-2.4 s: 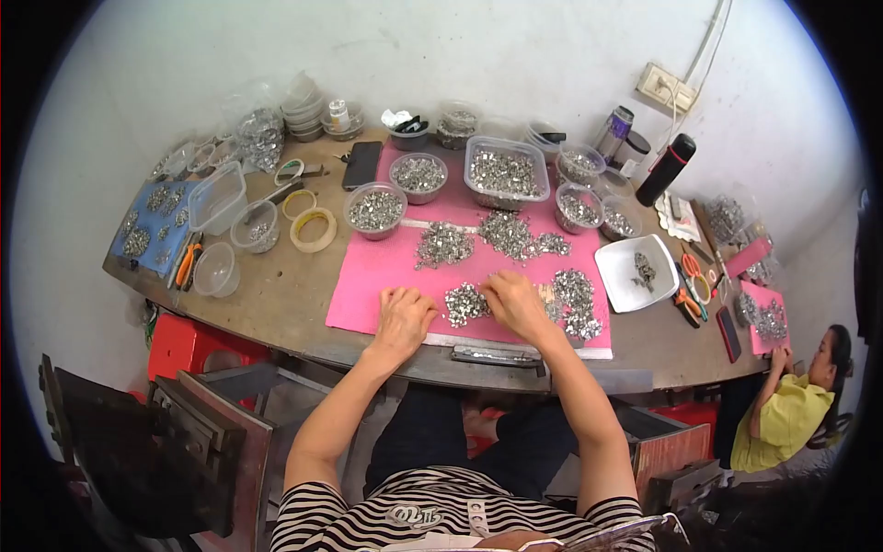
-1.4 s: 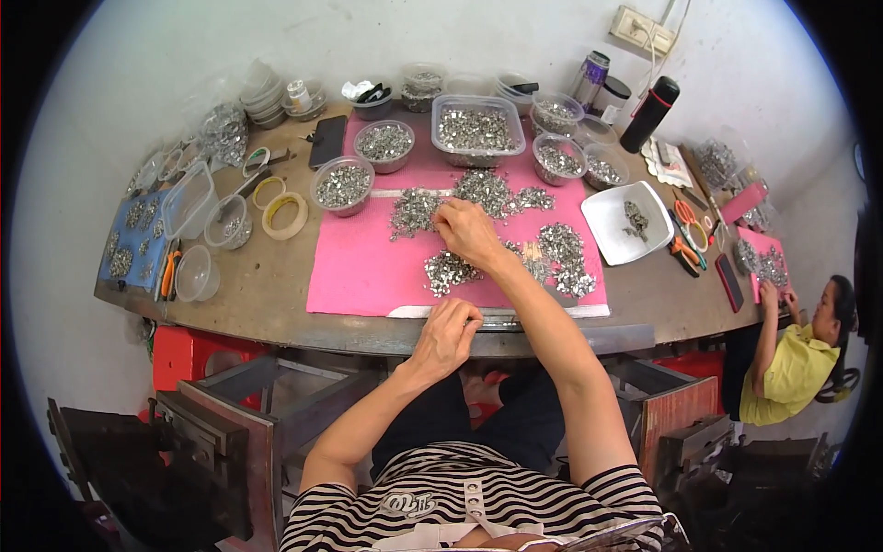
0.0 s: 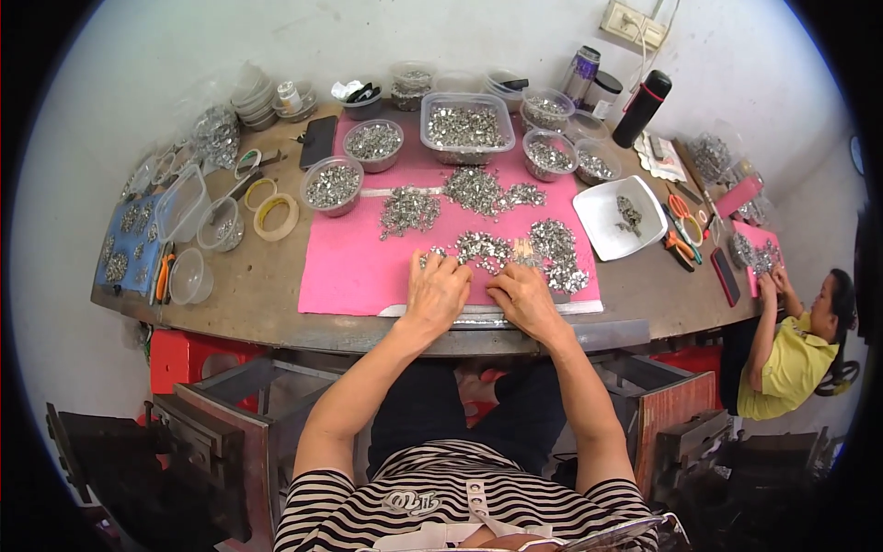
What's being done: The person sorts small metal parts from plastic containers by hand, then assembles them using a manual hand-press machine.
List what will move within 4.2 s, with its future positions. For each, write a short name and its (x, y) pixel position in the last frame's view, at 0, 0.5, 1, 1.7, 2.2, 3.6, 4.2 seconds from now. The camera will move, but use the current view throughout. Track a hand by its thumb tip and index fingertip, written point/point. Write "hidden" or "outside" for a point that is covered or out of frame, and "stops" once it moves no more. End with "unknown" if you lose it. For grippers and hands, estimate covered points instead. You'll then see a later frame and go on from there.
left hand: (466, 282)/(466, 277) (472, 287)/(469, 283) (468, 303)/(466, 300) (472, 323)/(472, 318) (404, 266)/(400, 254) (460, 294)/(462, 291) (470, 302)/(470, 297)
right hand: (490, 292)/(493, 287) (492, 296)/(494, 291) (489, 322)/(489, 315) (496, 288)/(493, 279) (430, 225)/(431, 221) (482, 290)/(487, 284) (493, 284)/(502, 283)

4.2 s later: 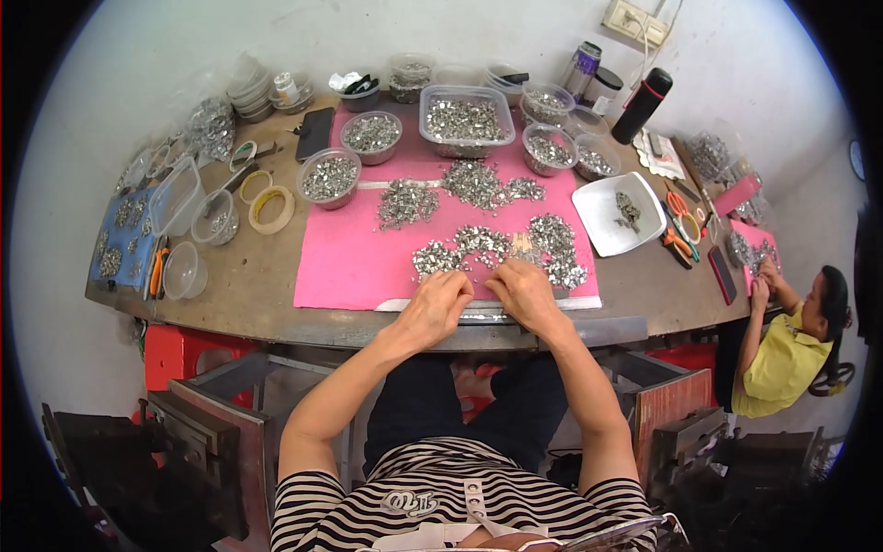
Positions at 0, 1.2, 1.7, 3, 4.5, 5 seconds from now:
long steel assembly jig: (479, 317) (481, 318) (482, 314) (682, 446) (693, 447) (690, 447)
left hand: (468, 297)/(468, 292) (478, 326)/(480, 305) (478, 278)/(477, 274) (676, 410)/(691, 404) (655, 477)/(696, 442) (660, 476)/(697, 438)
right hand: (491, 279)/(500, 278) (495, 319)/(497, 312) (513, 323)/(516, 304) (650, 479)/(669, 478) unknown

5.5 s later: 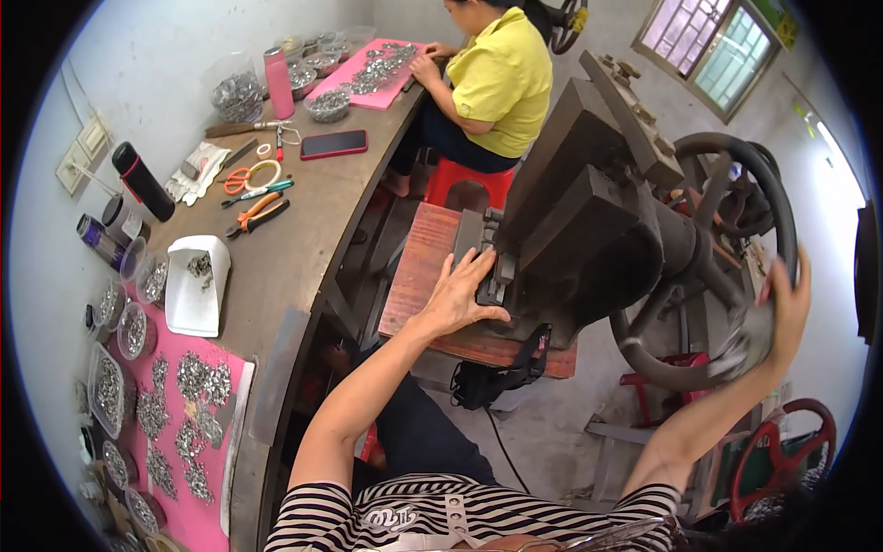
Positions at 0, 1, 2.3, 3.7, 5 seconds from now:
long steel assembly jig: (487, 272) (493, 271) (212, 488) (217, 498) (212, 488)
left hand: (505, 320)/(489, 251) (487, 297)/(490, 272) (244, 472)/(230, 465) (256, 484)/(227, 484) (213, 386)/(208, 384)
right hand: (778, 261)/(786, 242) (788, 201)/(801, 187) (263, 451)/(232, 435) (244, 436)/(238, 441) (250, 381)/(248, 379)

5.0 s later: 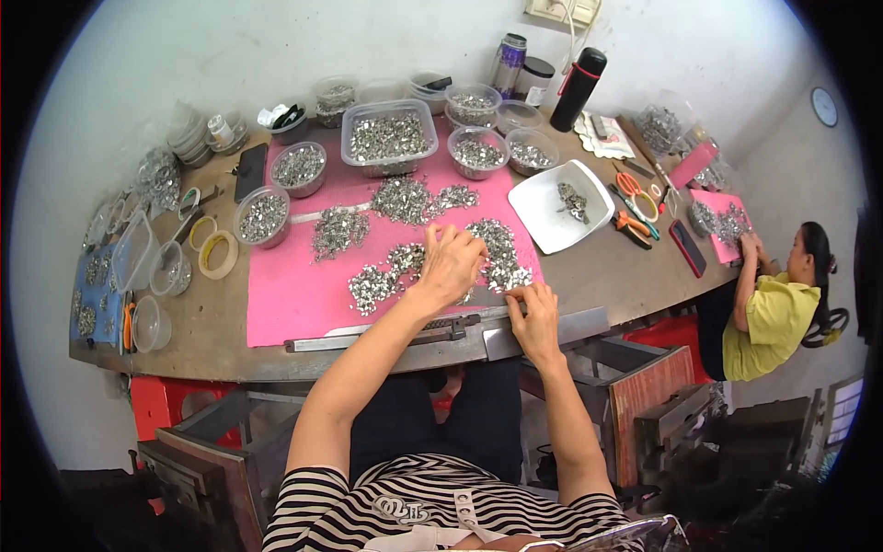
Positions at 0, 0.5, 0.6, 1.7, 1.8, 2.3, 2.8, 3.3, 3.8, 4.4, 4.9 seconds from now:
left hand: (481, 261)/(482, 256) (484, 256)/(484, 251) (463, 257)/(461, 252) (420, 301)/(416, 299) (419, 301)/(415, 299) (424, 320)/(424, 317) (435, 328)/(433, 323) (434, 294)/(436, 287) (451, 241)/(450, 236) (442, 268)/(440, 265) (430, 330)/(429, 320)
right hand: (510, 298)/(514, 296) (514, 303)/(517, 298) (513, 299)/(517, 296) (490, 253)/(490, 248) (486, 254)/(485, 248) (469, 243)/(470, 240) (496, 305)/(497, 301) (505, 303)/(506, 297) (500, 311)/(505, 309) (454, 327)/(457, 323) (455, 324)/(456, 313)

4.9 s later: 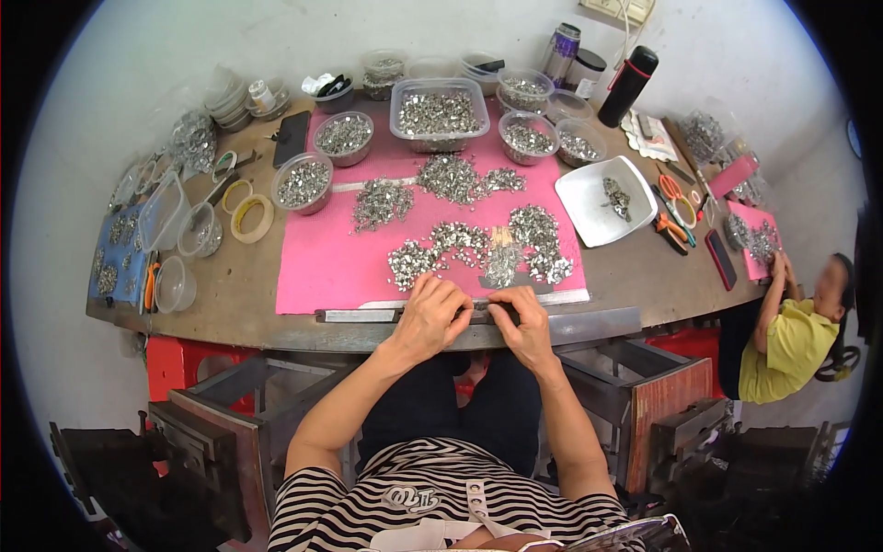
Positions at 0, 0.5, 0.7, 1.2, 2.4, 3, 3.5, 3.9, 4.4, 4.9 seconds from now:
long steel assembly jig: (476, 313) (474, 314) (479, 313) (449, 314) stops
left hand: (466, 312)/(465, 302) (476, 306)/(472, 292) (483, 308)/(474, 289) (386, 285)/(379, 281) (428, 314)/(425, 309) (427, 314)/(425, 305) (407, 295)/(405, 286) (437, 317)/(436, 307) (435, 312)/(433, 305) (434, 310)/(432, 300)
right hand: (491, 309)/(494, 298) (488, 307)/(492, 294) (514, 264)/(518, 245) (453, 275)/(454, 270) (444, 312)/(443, 306) (442, 275)/(438, 270) (447, 281)/(445, 276) (447, 281)/(449, 276) (451, 311)/(453, 306) (452, 291)/(451, 285)

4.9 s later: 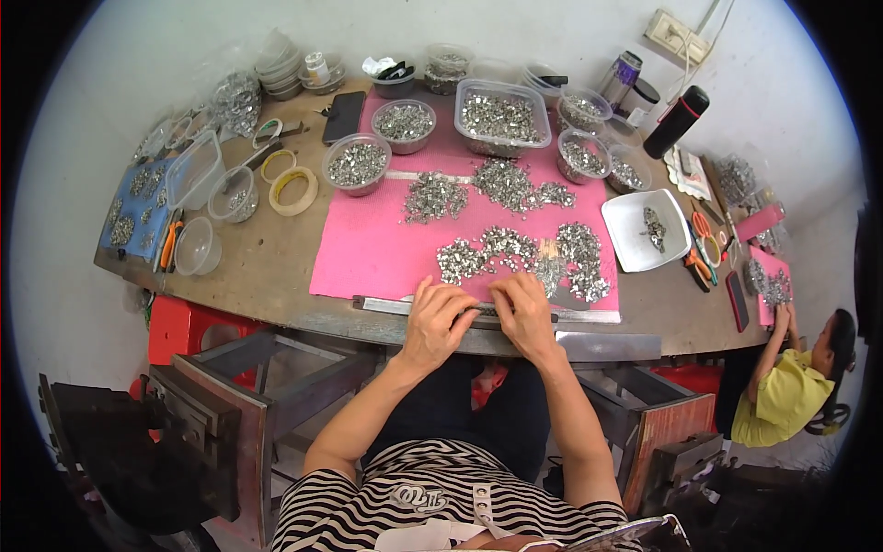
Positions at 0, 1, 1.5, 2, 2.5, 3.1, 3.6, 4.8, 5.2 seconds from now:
long steel assembly jig: (486, 316) (475, 316) (475, 316) (475, 316) (493, 319) (488, 318) (488, 318) (488, 318) (507, 322)
left hand: (472, 311)/(473, 301) (445, 281)/(435, 274) (436, 280)/(431, 277) (438, 278)/(437, 275) (483, 315)/(481, 307) (435, 287)/(441, 258) (443, 287)/(443, 282) (485, 312)/(485, 306) (491, 317)/(494, 308)
right hand: (493, 295)/(493, 289) (494, 300)/(496, 295) (491, 311)/(490, 305) (465, 283)/(466, 279) (500, 315)/(504, 309) (495, 304)/(489, 292) (496, 291)/(488, 282) (502, 292)/(508, 288) (507, 318)/(511, 313)

